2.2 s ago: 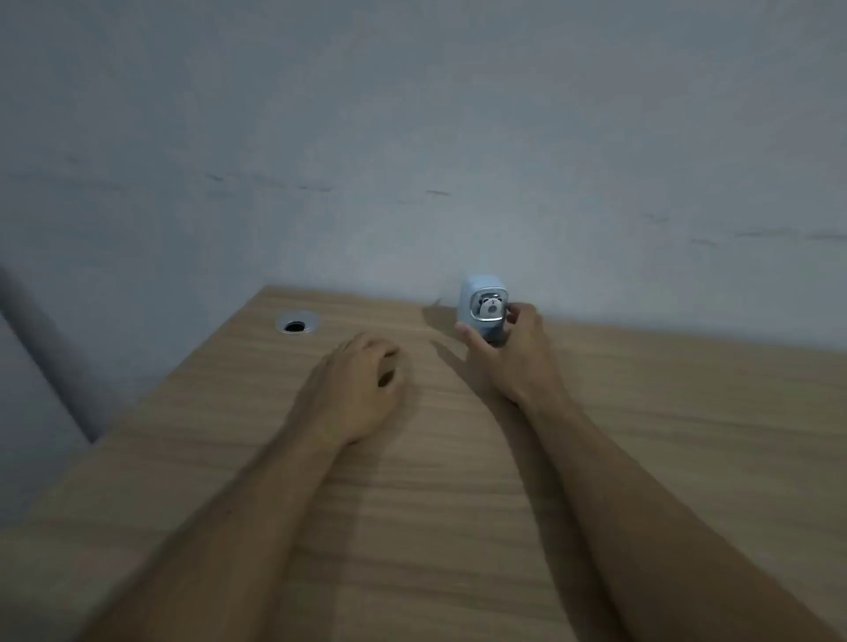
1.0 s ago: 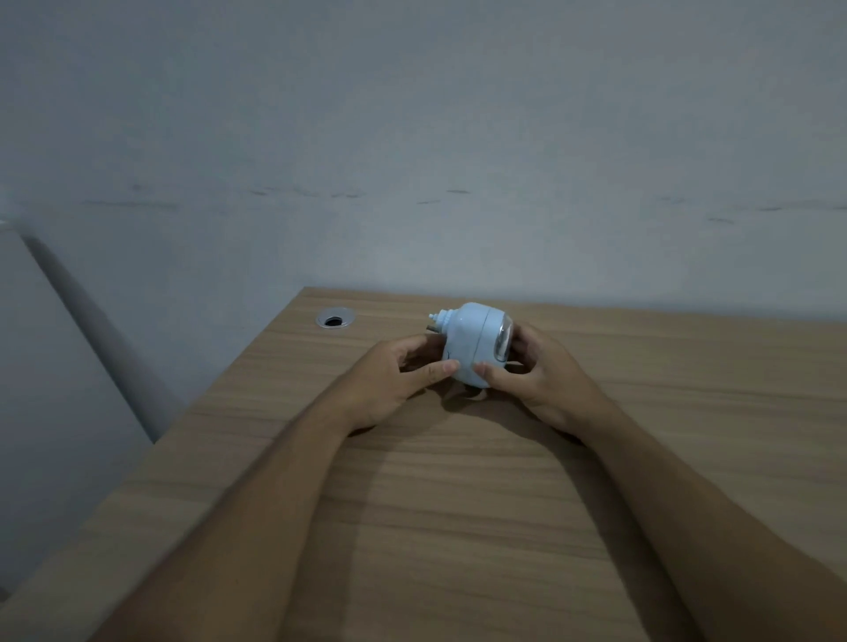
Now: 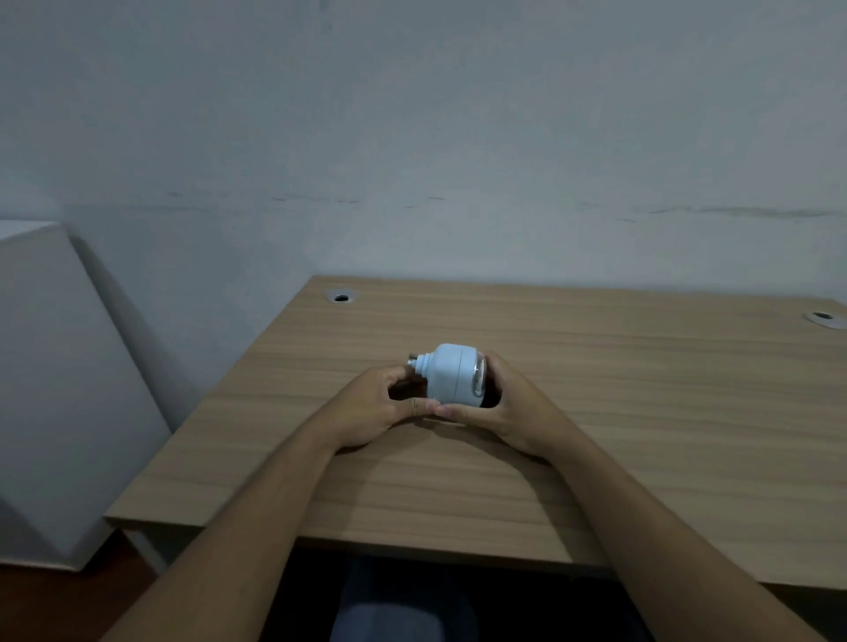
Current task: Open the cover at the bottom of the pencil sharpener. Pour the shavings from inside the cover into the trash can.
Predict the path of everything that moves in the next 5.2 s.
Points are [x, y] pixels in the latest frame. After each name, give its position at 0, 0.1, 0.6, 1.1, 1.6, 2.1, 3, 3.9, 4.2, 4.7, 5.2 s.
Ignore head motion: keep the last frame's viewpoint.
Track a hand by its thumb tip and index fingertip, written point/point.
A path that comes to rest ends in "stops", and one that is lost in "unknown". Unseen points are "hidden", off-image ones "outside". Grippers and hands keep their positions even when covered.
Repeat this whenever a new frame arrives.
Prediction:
light blue pencil sharpener: [454, 375] [454, 373] [461, 368] [470, 363] [468, 364] [467, 357] stops
translucent blue shavings tray (sharpener cover): hidden hidden [423, 377] [411, 375] [394, 392] [267, 407] outside outside outside outside outside
left hand: [435, 404]/[438, 373] [433, 401]/[436, 373] [416, 383]/[423, 355] [387, 381]/[399, 355] [370, 398]/[381, 375] [237, 418]/[257, 384] outside outside outside outside outside
right hand: [443, 410]/[455, 357] [444, 407]/[457, 358] [453, 397]/[465, 353] [462, 394]/[479, 361] [451, 408]/[470, 362] [397, 349]/[408, 323] outside outside outside outside outside

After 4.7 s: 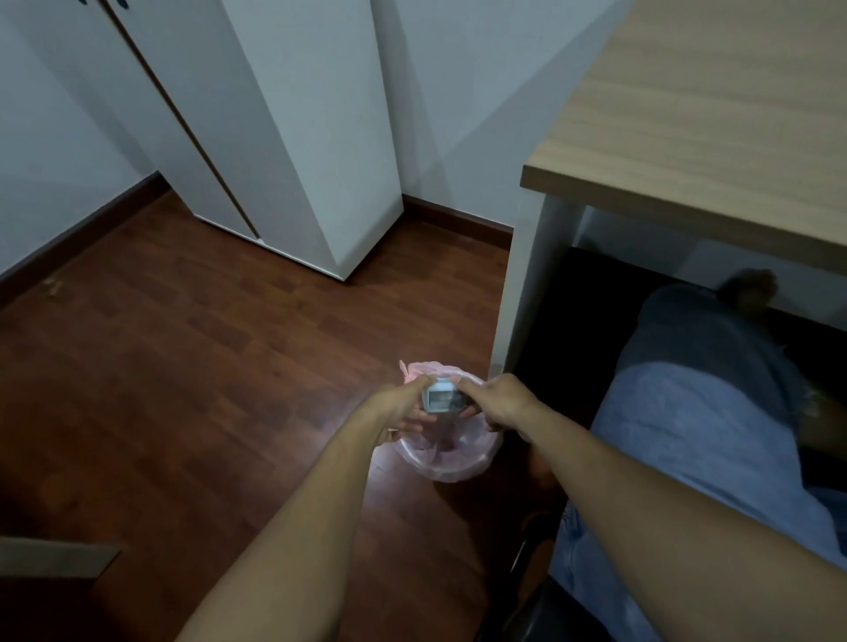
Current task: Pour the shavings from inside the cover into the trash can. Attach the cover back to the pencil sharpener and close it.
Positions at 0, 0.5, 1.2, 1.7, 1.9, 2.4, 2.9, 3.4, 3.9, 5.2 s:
translucent blue shavings tray (sharpener cover): [443, 396] [442, 397] [434, 349] [411, 138] [499, 62] outside outside outside outside hidden
left hand: [431, 378]/[433, 404] [431, 379]/[433, 404] [424, 365]/[421, 334] [389, 155]/[387, 118] [471, 81]/[471, 41] outside outside outside outside outside
right hand: [454, 378]/[470, 402] [454, 379]/[470, 402] [450, 368]/[452, 337] [438, 160]/[441, 124] [532, 86]/[531, 44] outside outside outside outside outside

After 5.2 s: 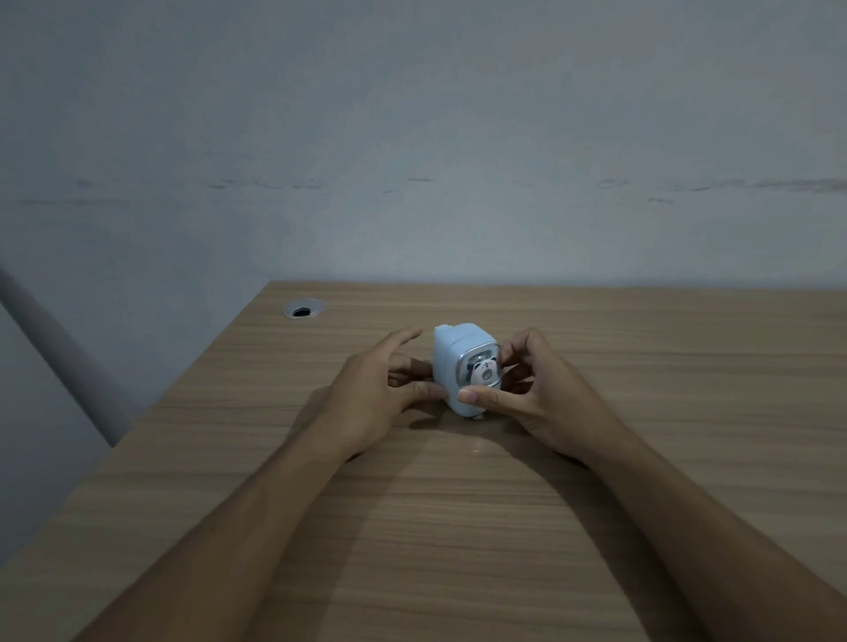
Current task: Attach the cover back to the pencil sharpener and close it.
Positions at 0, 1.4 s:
light blue pencil sharpener: [466, 368] [465, 288]
left hand: [442, 393]/[421, 326] [459, 315]/[453, 299]
right hand: [467, 397]/[501, 364] [449, 300]/[475, 284]

